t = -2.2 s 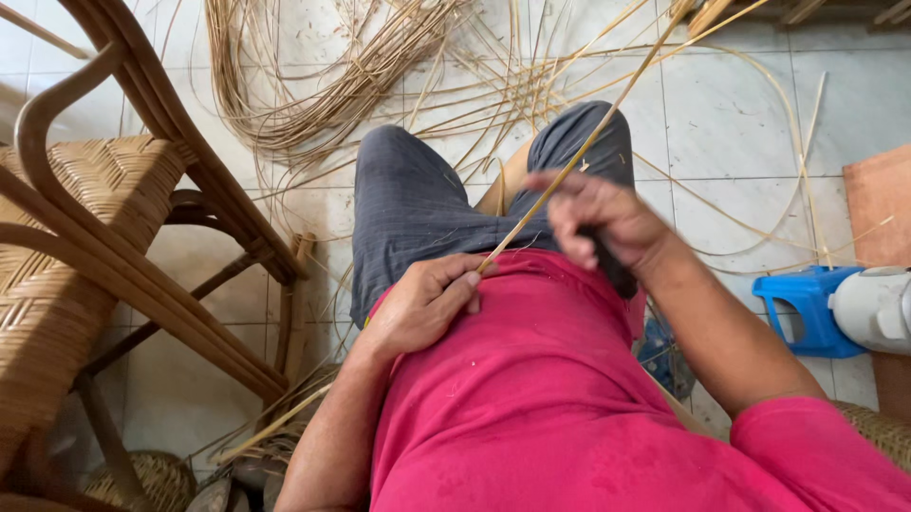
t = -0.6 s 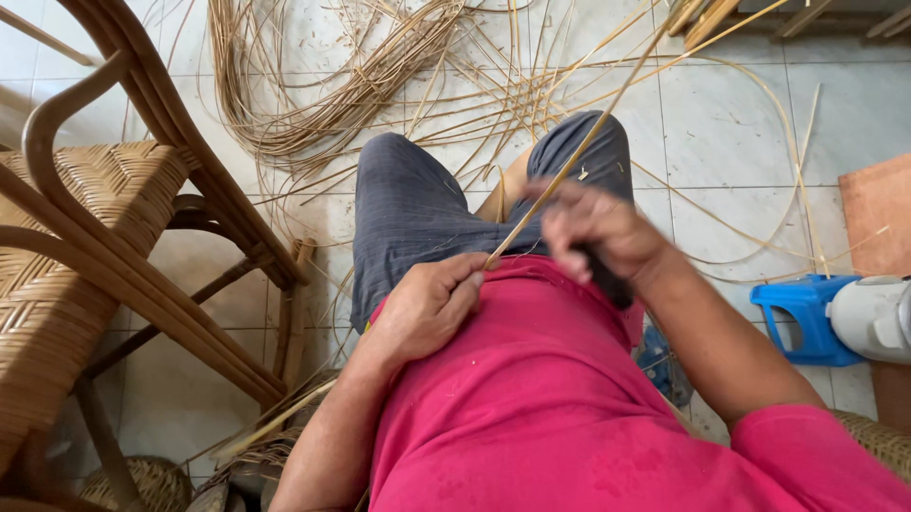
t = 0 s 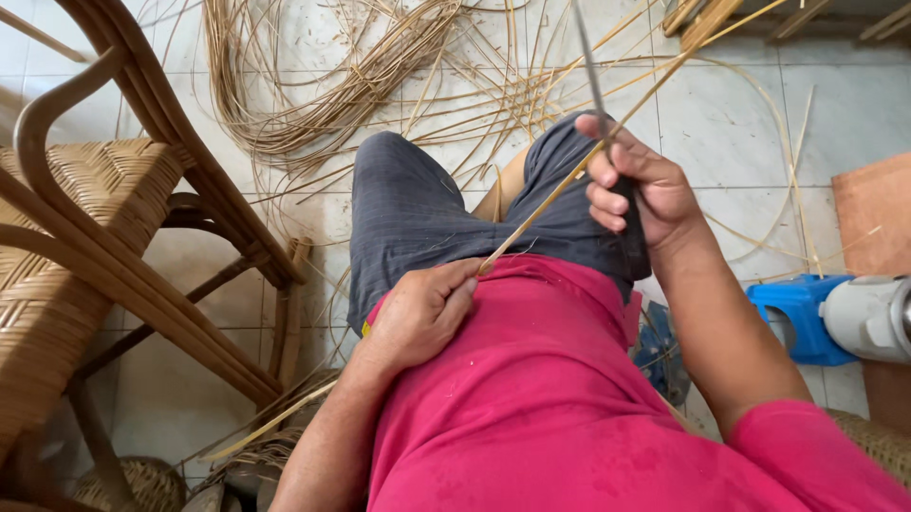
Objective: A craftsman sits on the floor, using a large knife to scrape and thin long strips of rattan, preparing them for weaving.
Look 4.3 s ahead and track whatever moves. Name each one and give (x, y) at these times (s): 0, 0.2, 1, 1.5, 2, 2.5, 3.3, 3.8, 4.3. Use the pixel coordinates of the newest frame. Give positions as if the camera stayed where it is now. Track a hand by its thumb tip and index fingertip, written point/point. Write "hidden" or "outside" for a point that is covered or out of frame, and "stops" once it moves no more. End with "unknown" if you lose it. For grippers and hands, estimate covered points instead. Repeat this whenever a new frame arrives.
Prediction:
large black-handled knife: (608, 145) (538, 267) (640, 144) (581, 241) (618, 197) (633, 169) (618, 168) (608, 207) (611, 172)
long rattan strip: (488, 263) (495, 258) (486, 253) (505, 249) (493, 259) (479, 277) (488, 270) (481, 272) (463, 273)
left hand: (476, 281)/(497, 265) (485, 273)/(512, 266) (486, 266)/(497, 254) (499, 266)/(509, 257) (486, 275)/(498, 264) (464, 292)/(488, 296) (475, 296)/(488, 272) (473, 286)/(496, 275) (456, 288)/(469, 279)
right hand: (615, 157)/(581, 121) (535, 266)/(496, 220) (650, 151)/(616, 113) (574, 232)/(544, 188) (612, 186)/(584, 142) (634, 171)/(602, 135) (624, 192)/(592, 147) (602, 204)/(569, 154) (620, 188)/(585, 152)

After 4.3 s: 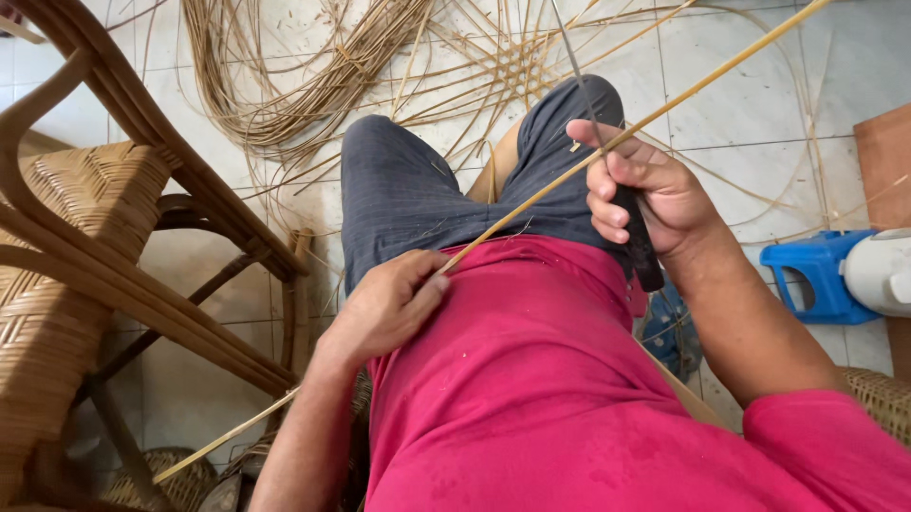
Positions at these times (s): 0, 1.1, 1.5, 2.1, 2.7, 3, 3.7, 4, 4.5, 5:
large black-handled knife: (602, 146) (536, 229) (536, 231) (587, 190) (553, 228) (518, 244) (581, 186) (513, 241) (528, 232) (528, 233)
long rattan strip: (453, 263) (497, 236) (499, 241) (487, 249) stops
left hand: (447, 279)/(460, 268) (492, 249)/(493, 246) (493, 255)/(499, 249) (476, 259)/(494, 260) (481, 261)/(492, 253) (483, 257)/(491, 249) (481, 262)/(486, 252) stops
right hand: (612, 163)/(573, 126) (550, 249)/(517, 202) (553, 249)/(520, 203) (578, 193)/(549, 133) (553, 228)/(519, 183) (533, 260)/(495, 218) (581, 192)/(551, 145) (528, 258)/(493, 221) (536, 247)/(503, 213) (534, 245)/(501, 214)

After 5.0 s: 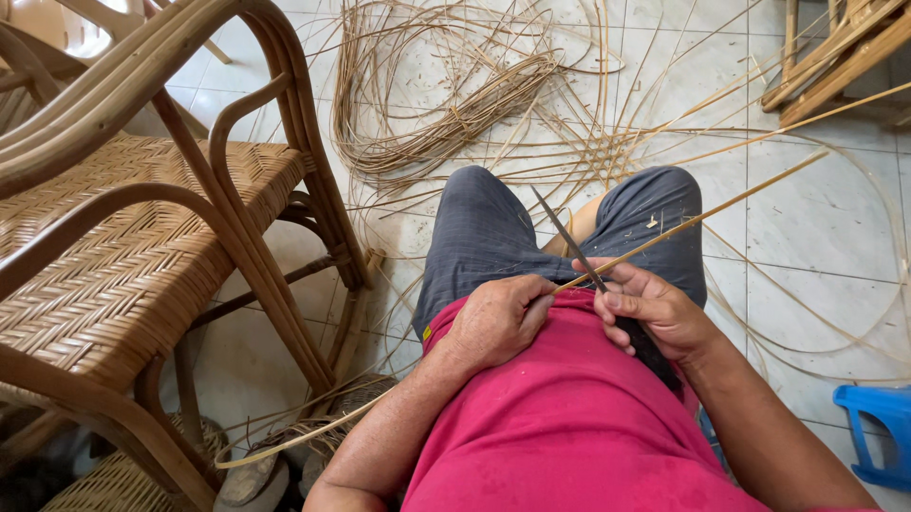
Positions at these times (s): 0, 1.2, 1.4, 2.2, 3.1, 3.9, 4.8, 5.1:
large black-handled knife: (602, 287) (586, 292) (586, 298) (591, 293) (588, 294) (590, 295) (597, 292) (650, 280)
right hand: (606, 298)/(579, 265) (593, 308)/(564, 276) (591, 314)/(562, 274) (595, 307)/(566, 277) (593, 308)/(564, 278) (593, 306)/(566, 278) (597, 302)/(574, 268) (644, 278)/(613, 236)

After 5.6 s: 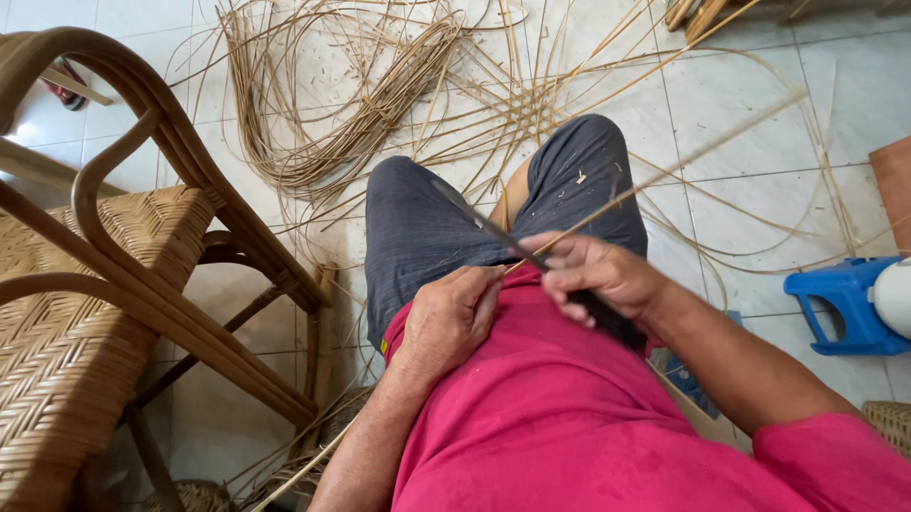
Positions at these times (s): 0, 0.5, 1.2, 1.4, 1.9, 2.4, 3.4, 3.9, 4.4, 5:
large black-handled knife: (542, 266) (612, 219) (545, 264) (602, 201) (587, 218) (553, 252) (540, 269) (591, 233) (596, 200) (567, 232)
long rattan strip: (508, 270) (507, 278) (507, 266) (502, 270) (498, 274) (501, 269) (510, 266) (502, 269) (501, 276) (516, 242)
left hand: (503, 284)/(511, 274) (496, 287)/(512, 282) (499, 281)/(507, 269) (493, 282)/(502, 273) (492, 282)/(503, 273) (495, 279)/(505, 272) (497, 282)/(505, 271) (490, 285)/(498, 274) (495, 285)/(509, 278) (516, 251)/(526, 244)
right hand: (554, 279)/(523, 246) (604, 221)/(571, 180) (550, 277)/(519, 236) (598, 210)/(573, 158) (594, 231)/(567, 195) (559, 263)/(530, 228) (551, 284)/(520, 248) (584, 236)/(552, 198) (602, 215)/(580, 171) (572, 241)/(549, 197)

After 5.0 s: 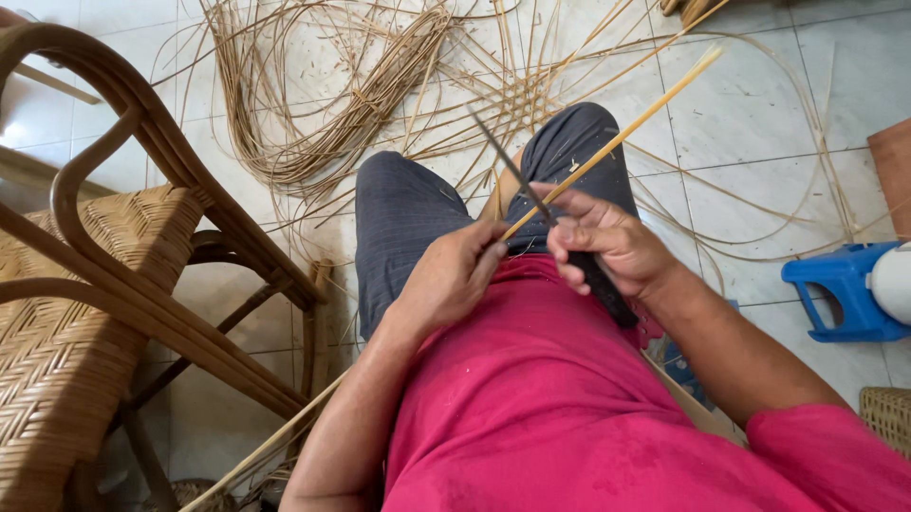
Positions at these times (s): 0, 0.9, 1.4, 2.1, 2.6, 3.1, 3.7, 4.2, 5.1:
large black-handled knife: (554, 225) (520, 230) (512, 230) (504, 231) (508, 225) (507, 241) (575, 172) (570, 231) (596, 199)
long rattan strip: (503, 238) (496, 237) (492, 239) (486, 243) (487, 231) (484, 245) (488, 229) (501, 233) (497, 236)
left hand: (503, 247)/(513, 239) (518, 243)/(521, 227) (514, 236)/(513, 236) (505, 236)/(507, 244) (499, 237)/(490, 237) (502, 238)/(515, 236) (482, 235)/(484, 239) (494, 239)/(501, 243) (494, 243)/(492, 242)
right hand: (559, 234)/(534, 190) (518, 247)/(502, 202) (514, 251)/(498, 204) (510, 253)/(493, 211) (509, 246)/(508, 242) (513, 258)/(492, 215) (573, 189)/(566, 167) (561, 233)/(533, 191) (588, 200)/(557, 155)

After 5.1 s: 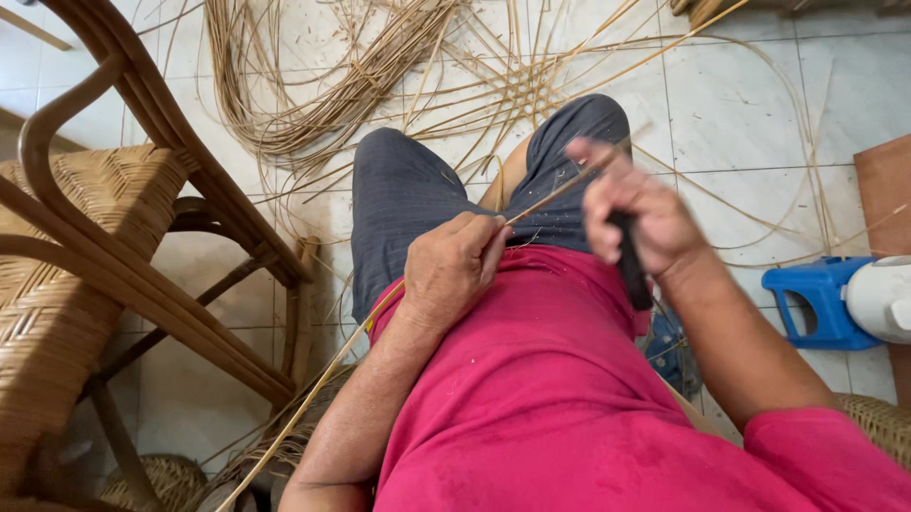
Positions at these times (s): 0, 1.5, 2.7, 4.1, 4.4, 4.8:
large black-handled knife: (612, 192) (640, 182) (669, 149) (582, 194) (615, 209) (778, 162)
long rattan strip: (507, 223) (512, 224) (514, 239) (467, 269) (443, 287) (473, 275)
left hand: (504, 230)/(501, 229) (508, 230)/(508, 232) (510, 242)/(513, 247) (521, 128)/(536, 139) (511, 174)/(510, 182) (359, 343)/(364, 322)
right hand: (604, 192)/(576, 143) (636, 186)/(608, 132) (627, 165)/(627, 153) (551, 221)/(553, 213) (590, 193)/(595, 182) (784, 124)/(793, 130)

